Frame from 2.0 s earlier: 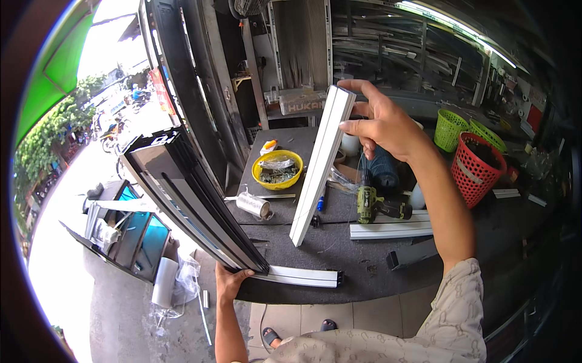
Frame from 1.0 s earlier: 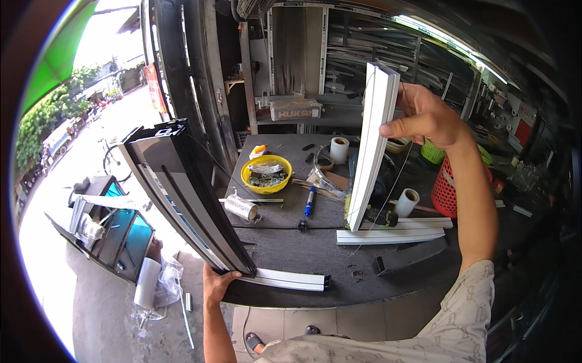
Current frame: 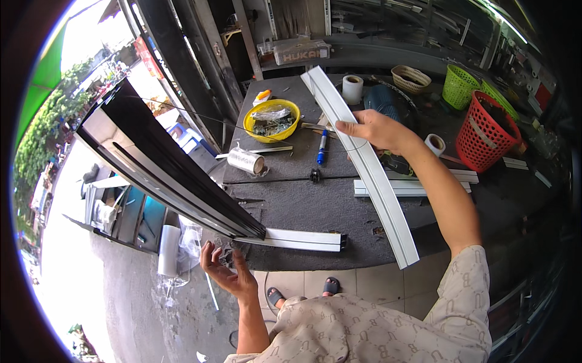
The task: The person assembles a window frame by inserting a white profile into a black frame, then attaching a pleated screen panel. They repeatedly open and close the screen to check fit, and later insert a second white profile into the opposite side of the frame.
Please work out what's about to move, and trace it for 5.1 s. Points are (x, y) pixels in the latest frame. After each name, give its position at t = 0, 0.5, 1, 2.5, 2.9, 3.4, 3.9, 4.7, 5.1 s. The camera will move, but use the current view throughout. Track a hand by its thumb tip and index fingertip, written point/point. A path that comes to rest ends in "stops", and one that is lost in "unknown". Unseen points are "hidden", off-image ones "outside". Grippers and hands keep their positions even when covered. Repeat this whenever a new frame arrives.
long white aluminium profile: (367, 165) (342, 206) (342, 206) (325, 205) (340, 215) stops
black frame with pleated screen: (164, 174) (164, 174) (195, 160) (163, 204) (182, 200) hidden hidden (186, 178) (186, 178)
flexible black strip: hidden hidden hidden hidden hidden (270, 294) (259, 295) outside outside
left hand: (234, 252)/(208, 246) (215, 253)/(196, 242) (233, 242)/(237, 216) (243, 250)/(230, 203) (216, 238)/(208, 198) (191, 291)/(195, 281) (205, 292)/(203, 287) outside (315, 362)/(314, 361)
right hand: (335, 123)/(342, 133) (324, 145)/(339, 166) (317, 283)/(322, 277) (365, 249)/(374, 223) (358, 302)/(367, 298) (261, 302)/(262, 302) (256, 299)/(259, 299) outside/(328, 358) outside

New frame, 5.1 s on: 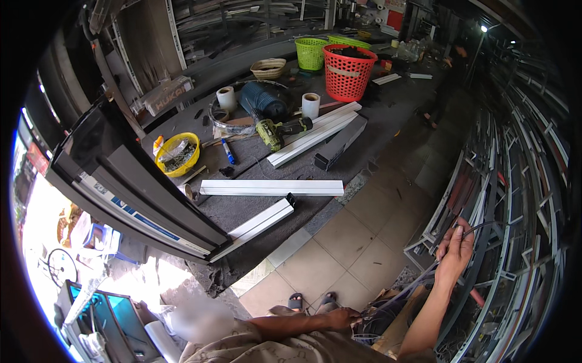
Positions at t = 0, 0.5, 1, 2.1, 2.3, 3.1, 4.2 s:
flexible black strip: (414, 283) (415, 199) (357, 197) (358, 202) (356, 199) (362, 207) (262, 193)
left hand: (359, 320)/(357, 321) (380, 250)/(380, 241) (342, 204)/(323, 180) unknown
right hand: (463, 227)/(458, 218) (440, 149)/(430, 145) (371, 192)/(380, 206) (370, 197)/(381, 209) (369, 192)/(380, 204) (386, 207)/(388, 216) (345, 195)/(349, 202)

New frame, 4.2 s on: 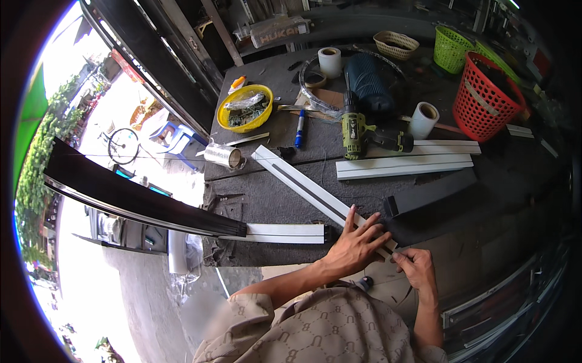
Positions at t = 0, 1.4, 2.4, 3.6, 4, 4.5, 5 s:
long white aluminium profile: (320, 198) (338, 195) (361, 207) (346, 174) (374, 226) (398, 239) (305, 212)
flexible black strip: (314, 194) (317, 212) (372, 270) hidden hidden hidden hidden
thin grey cord: hidden hidden hidden hidden hidden (276, 217) (292, 198)
left hand: (379, 258)/(390, 234) (379, 262)/(398, 237) (369, 241)/(372, 229) (350, 251)/(312, 188) (339, 293)/(339, 239) (333, 303)/(355, 278) (302, 306)/(316, 292)
right hand: (394, 254)/(394, 261) (390, 282)/(393, 285) (382, 287)/(394, 290) (396, 248)/(399, 223) (471, 59)/(452, 70) (433, 29)/(436, 44) (492, 89)/outside

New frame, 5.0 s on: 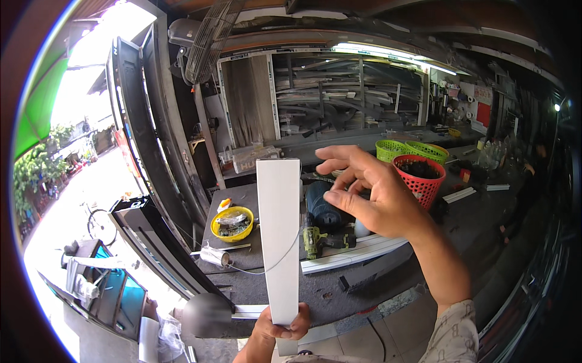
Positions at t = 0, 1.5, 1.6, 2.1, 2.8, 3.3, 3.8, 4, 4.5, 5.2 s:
long white aluminium profile: (281, 250) (270, 340) (272, 346) outside (266, 352) (287, 334) (261, 296) (237, 249) (272, 235) (309, 239)
thin grey cord: (273, 267) hidden hidden hidden hidden (284, 172) (477, 244) (451, 254) (362, 277) (339, 286)
left hand: (283, 336)/(292, 327) outside/(284, 361) outside outside outside outside/(282, 357) (288, 348)/(257, 319) (280, 302)/(266, 277) (298, 278)/(281, 253) (308, 289)/(292, 255)
right hand: (330, 199)/(326, 155) (260, 244)/(256, 256) (259, 254)/(254, 270) (203, 331)/(196, 318) (217, 334)/(214, 323) outside/(188, 34) (532, 155)/(520, 148) (446, 253)/(437, 262) (405, 277)/(397, 288) (373, 293)/(367, 299)

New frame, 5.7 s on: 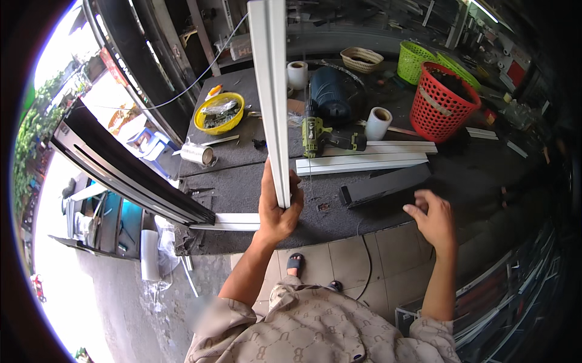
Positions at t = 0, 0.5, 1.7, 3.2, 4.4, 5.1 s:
long white aluminium profile: (277, 127) (300, 152) (300, 152) (277, 145) (255, 158) (258, 154)
dark grey profile with printed label: (387, 186) (383, 169) (58, 95) (140, 69) (107, 72) (107, 69)
left hand: (296, 197)/(271, 157) (225, 224)/(169, 200) (68, 144)/(76, 101) (128, 152)/(82, 27) (137, 104)/outside (140, 103)/outside
right hand: (406, 212)/(417, 194) (402, 182)/(400, 159) (83, 65)/(80, 42) (277, 46)/outside (266, 101)/(268, 110) (281, 118)/(280, 123)

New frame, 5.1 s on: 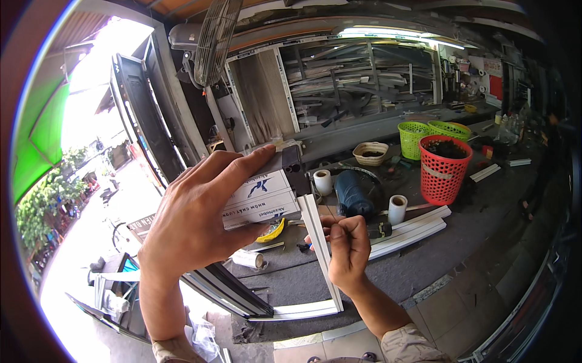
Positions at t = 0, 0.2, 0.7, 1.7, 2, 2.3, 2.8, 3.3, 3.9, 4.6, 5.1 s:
long white aluminium profile: (322, 254) (322, 254) (322, 251) (325, 255) (330, 260) (327, 251) (327, 251) (327, 257) (338, 248) stops
black frame with pleated screen: (227, 290) (227, 290) (227, 290) (227, 290) (227, 290) (227, 290) (227, 290) (218, 278) (250, 273) (255, 270) (253, 267)
dark grey profile with printed label: (235, 201) (235, 201) (240, 213) (211, 214) (213, 215) (210, 216) (243, 206) (231, 205) (232, 202) (273, 176) (266, 184)
thin grey cord: hidden hidden hidden (377, 226) (382, 204) hidden hidden hidden hidden hidden hidden
left hand: (252, 225)/(266, 148) (251, 227)/(266, 151) (257, 233)/(279, 165) (327, 208)/(311, 163) (315, 208)/(313, 166) (317, 205)/(298, 142) (264, 298)/(236, 298) (271, 312)/(257, 298) (323, 312)/(312, 297) (319, 302)/(307, 300) (321, 299)/(306, 296)
right hand: (336, 228)/(335, 232) (333, 227)/(333, 231) (331, 223)/(329, 223) (384, 121)/(367, 160) (390, 114)/(374, 154) (330, 160)/(325, 163) (352, 159)/(332, 139) (344, 163)/(330, 151) (347, 158)/(336, 151) (361, 144)/(339, 131) (352, 150)/(338, 130)

